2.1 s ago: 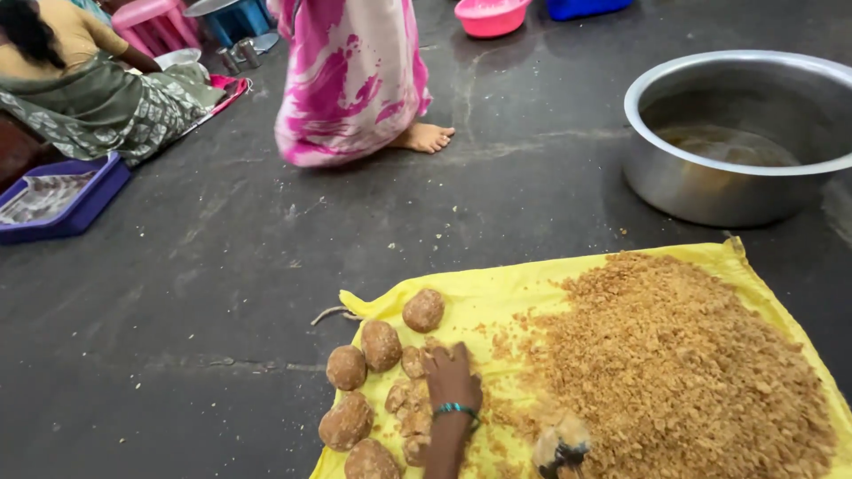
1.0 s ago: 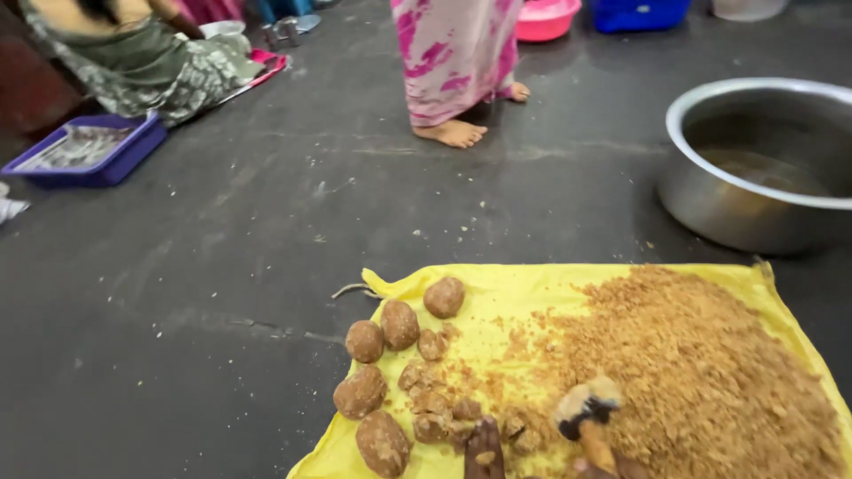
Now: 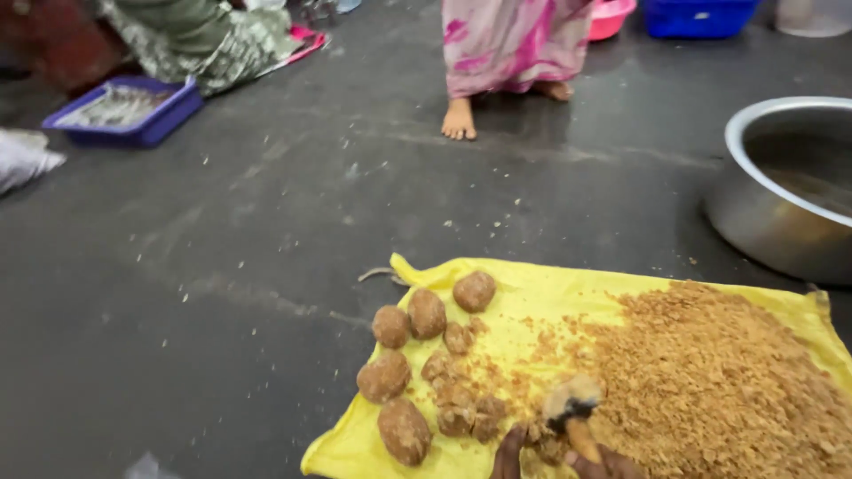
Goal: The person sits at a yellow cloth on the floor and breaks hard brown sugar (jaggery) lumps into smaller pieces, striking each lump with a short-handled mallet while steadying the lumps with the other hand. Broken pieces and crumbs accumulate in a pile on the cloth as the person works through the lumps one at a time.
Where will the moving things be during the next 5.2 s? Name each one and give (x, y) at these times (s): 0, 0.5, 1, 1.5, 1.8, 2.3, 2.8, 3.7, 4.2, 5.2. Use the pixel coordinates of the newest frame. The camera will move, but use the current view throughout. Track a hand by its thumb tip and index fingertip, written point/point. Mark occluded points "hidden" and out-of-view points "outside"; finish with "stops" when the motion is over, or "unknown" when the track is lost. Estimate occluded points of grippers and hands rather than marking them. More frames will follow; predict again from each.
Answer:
short wooden-handled mallet: (575, 415) (566, 419) (556, 393) (539, 410) (580, 400) (592, 410) (613, 426) (594, 439) (614, 443) (604, 417)
left hand: (543, 461)/(510, 416) (545, 470)/(503, 416) (545, 468)/(502, 414) (543, 478)/(489, 417) outside/(490, 413) outside/(495, 413) outside/(498, 410) outside/(493, 408) outside/(496, 410) outside/(494, 409)
right hand: (577, 431)/(584, 429) (572, 458)/(575, 439) (560, 429)/(562, 426) (539, 451)/(542, 450) (571, 450)/(577, 447) (587, 461)/(586, 444) (611, 473)/(613, 455) outside outside (598, 457)/(605, 476)

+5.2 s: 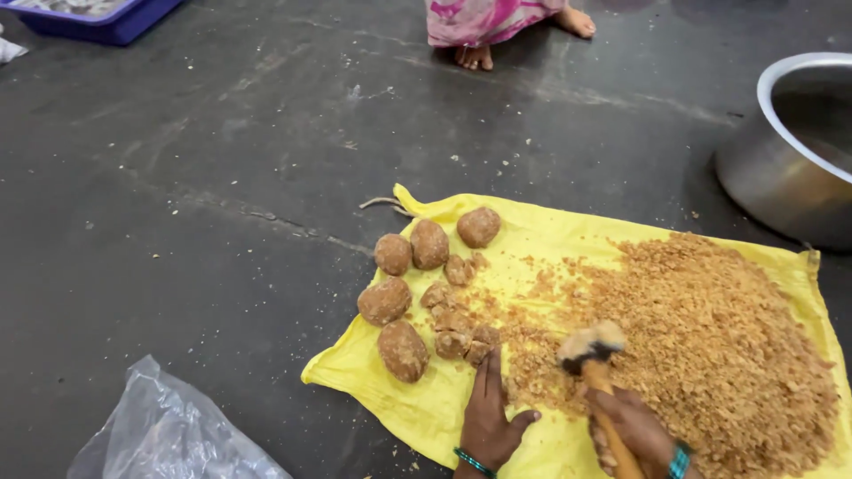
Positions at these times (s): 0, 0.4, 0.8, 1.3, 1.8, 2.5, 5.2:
short wooden-handled mallet: (594, 362) (550, 384) (553, 389) (550, 385) (548, 364) (544, 379) hidden
cluster of jaggery chunks: (454, 327) (454, 327) (454, 327) (454, 327) (449, 323) (452, 333) (501, 330)
left hand: (538, 415)/(492, 348) (483, 380)/(484, 354) (475, 385)/(486, 361) (436, 379)/(455, 379) (432, 343)/(425, 339) (455, 344)/(446, 315) (558, 333)/(534, 308)
right hand: (585, 396)/(589, 413) (551, 425)/(557, 425) (551, 439)/(548, 414) (544, 437)/(546, 403) (544, 411)/(549, 401) (547, 416)/(547, 411) unknown

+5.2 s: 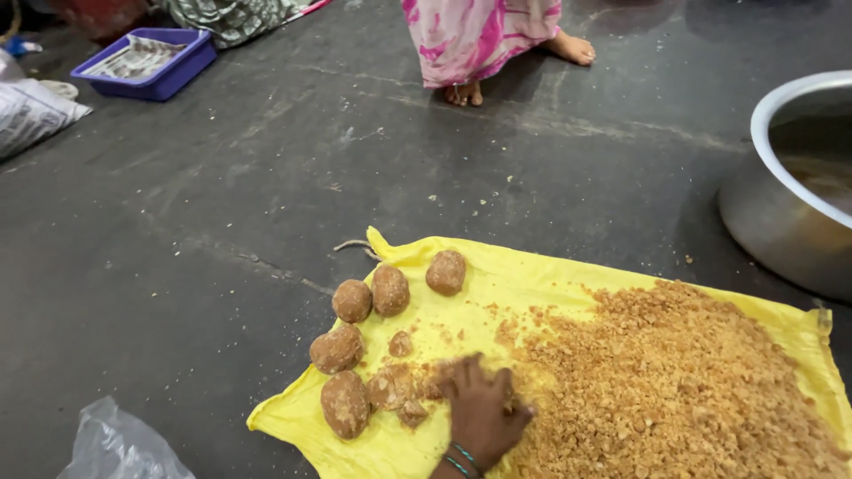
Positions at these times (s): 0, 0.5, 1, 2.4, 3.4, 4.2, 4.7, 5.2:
short wooden-handled mallet: hidden hidden (612, 426) (555, 392) (522, 429) (558, 382) (573, 408) (578, 438)
cluster of jaggery chunks: (466, 382) (483, 379) (484, 399) stops
left hand: (518, 392)/(496, 361) (529, 384)/(501, 355) (461, 478)/(443, 403) outside/(423, 400) stops

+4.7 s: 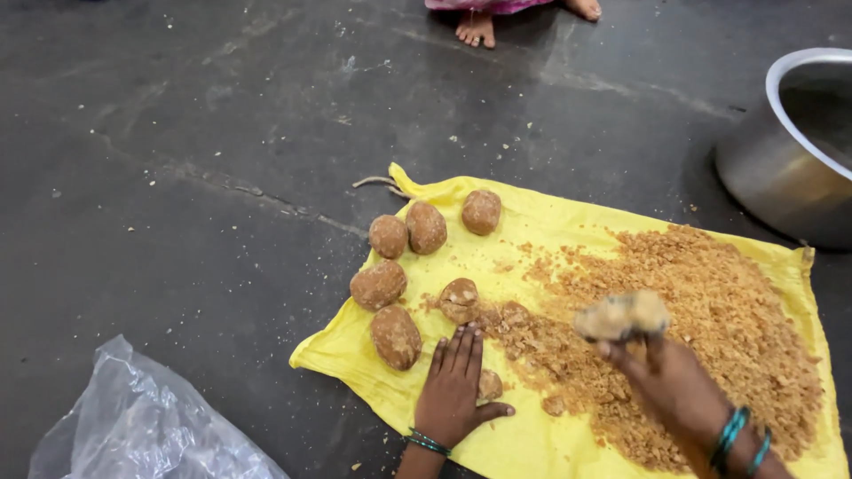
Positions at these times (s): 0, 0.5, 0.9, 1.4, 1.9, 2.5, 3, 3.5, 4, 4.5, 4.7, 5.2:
short wooden-handled mallet: (626, 330) (628, 356) (641, 378) (583, 411) (552, 381) (578, 334) (542, 321) (528, 312) (583, 289) (563, 277) (557, 267) (574, 281)
right hand: (589, 352)/(592, 345) (605, 364)/(603, 363) (605, 397)/(603, 390) (581, 437)/(585, 432) (545, 407)/(552, 405) (564, 365)/(587, 375) (534, 328)/(542, 339) (517, 339)/(528, 332) (557, 317)/(570, 315) (547, 294)/(558, 304) (537, 290)/(543, 300) (547, 297)/(557, 304)

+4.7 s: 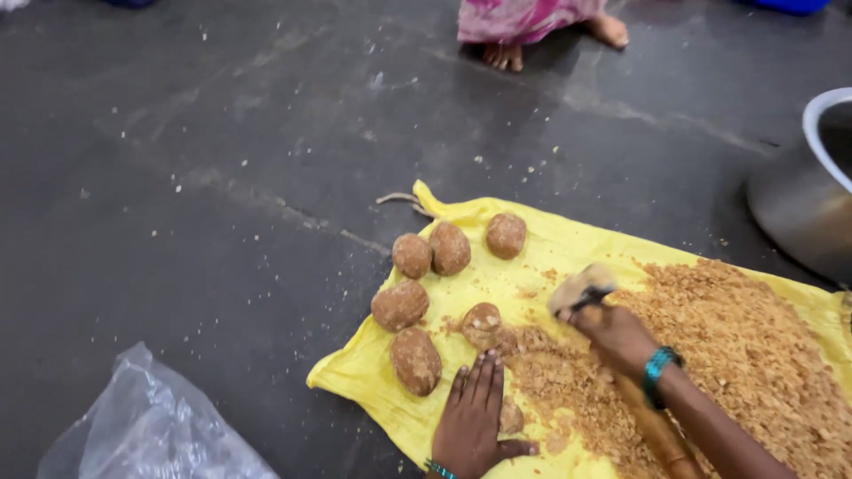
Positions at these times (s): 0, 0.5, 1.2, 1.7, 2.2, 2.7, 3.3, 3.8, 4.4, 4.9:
short wooden-handled mallet: (586, 297) (603, 313) (596, 313) (530, 303) (536, 296) (558, 313) (512, 348) (550, 319) (556, 331) (539, 345)
left hand: (537, 453)/(492, 363) (540, 456)/(494, 362) (540, 453)/(493, 361) (538, 457)/(485, 355) (541, 443)/(462, 352) (540, 439)/(466, 350) (534, 439)/(450, 351) (544, 420)/(465, 364) (516, 329)/(490, 300) (500, 374)/(480, 332)
right hand: (564, 321)/(568, 330) (575, 328)/(583, 335) (568, 335)/(583, 342) (526, 310)/(534, 320) (518, 321)/(522, 314) (527, 336)/(542, 338) (501, 373)/(513, 362) (522, 345)/(538, 337) (547, 341)/(567, 346) (523, 369)/(538, 363)

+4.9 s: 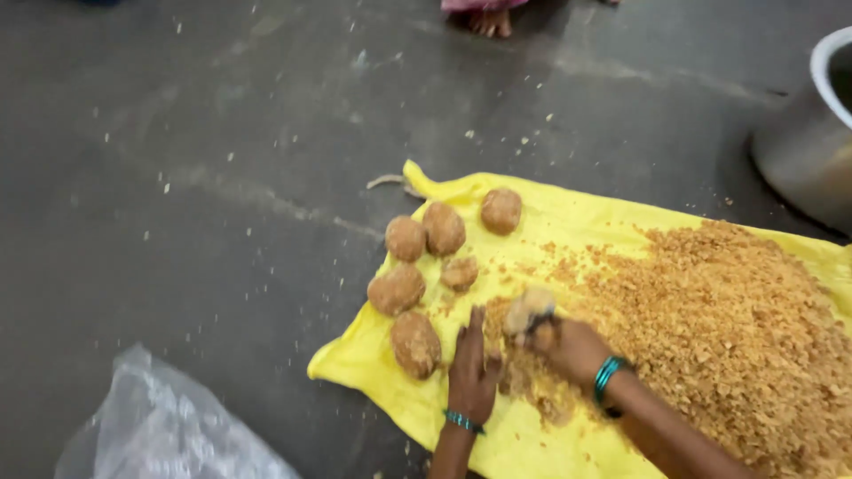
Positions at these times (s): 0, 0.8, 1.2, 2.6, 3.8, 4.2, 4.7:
short wooden-handled mallet: (535, 319) (561, 331) (609, 300) (562, 312) (496, 350) (503, 355) (522, 350)
left hand: (495, 351)/(475, 309) (461, 333)/(465, 299) (528, 390)/(504, 353) (527, 413)/(467, 343) (523, 419)/(445, 345) stops
right hand: (519, 344)/(535, 337) (533, 350)/(545, 353) (584, 317)/(595, 329) (546, 329)/(554, 341) (482, 368)/(503, 367) (492, 374)/(513, 369) (508, 367)/(521, 358)

